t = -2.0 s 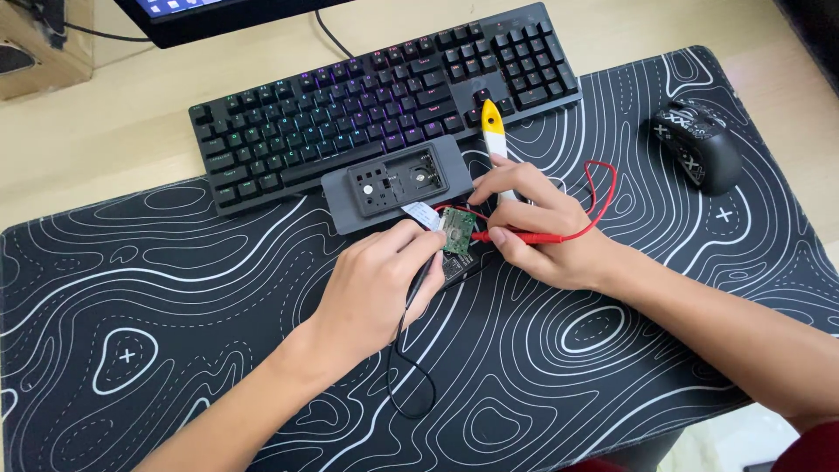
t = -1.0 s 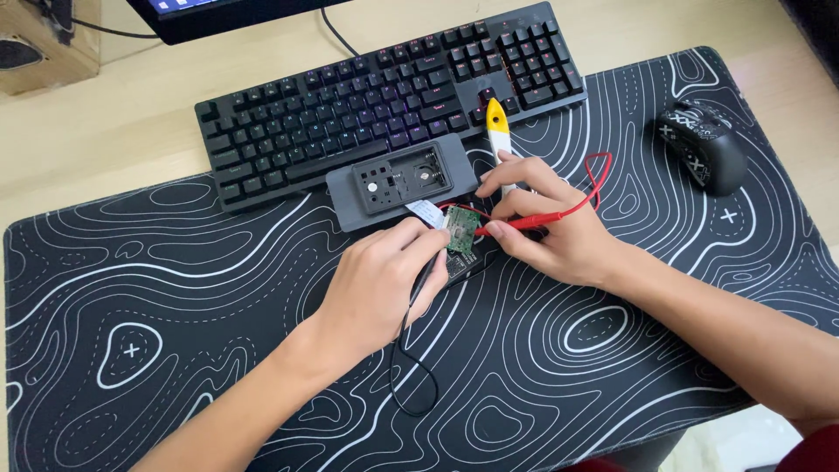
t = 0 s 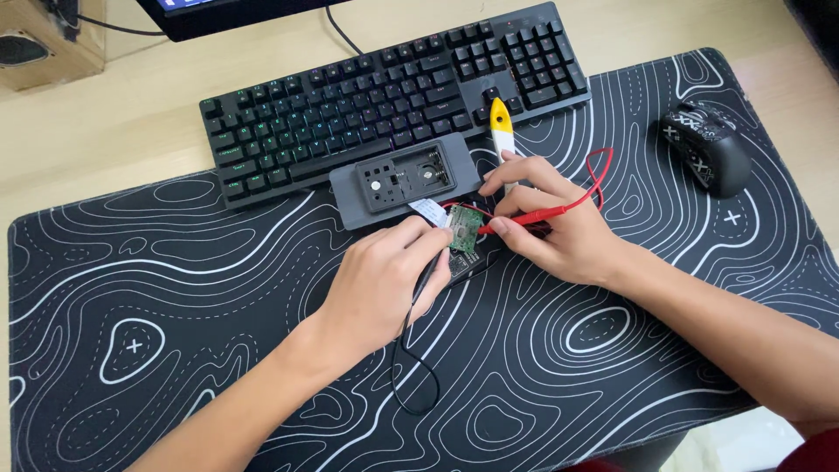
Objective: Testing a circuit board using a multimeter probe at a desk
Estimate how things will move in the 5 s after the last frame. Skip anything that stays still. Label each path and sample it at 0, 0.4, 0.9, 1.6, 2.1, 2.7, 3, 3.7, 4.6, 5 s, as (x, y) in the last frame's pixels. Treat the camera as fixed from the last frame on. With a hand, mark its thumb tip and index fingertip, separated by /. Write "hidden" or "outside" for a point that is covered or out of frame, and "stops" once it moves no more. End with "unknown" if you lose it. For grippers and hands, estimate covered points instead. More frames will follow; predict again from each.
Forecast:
red multimeter probe: (526, 219) (526, 216) (524, 222) (525, 214) (524, 221) (520, 233) (517, 239) (521, 226) stops
right hand: (493, 221)/(501, 226) (493, 216)/(501, 225) (488, 224)/(498, 231) (492, 215)/(497, 222) (490, 224)/(497, 227) (483, 235)/(489, 233) (481, 241)/(487, 238) (488, 225)/(494, 226) (492, 222)/(495, 225) (493, 221)/(497, 226)

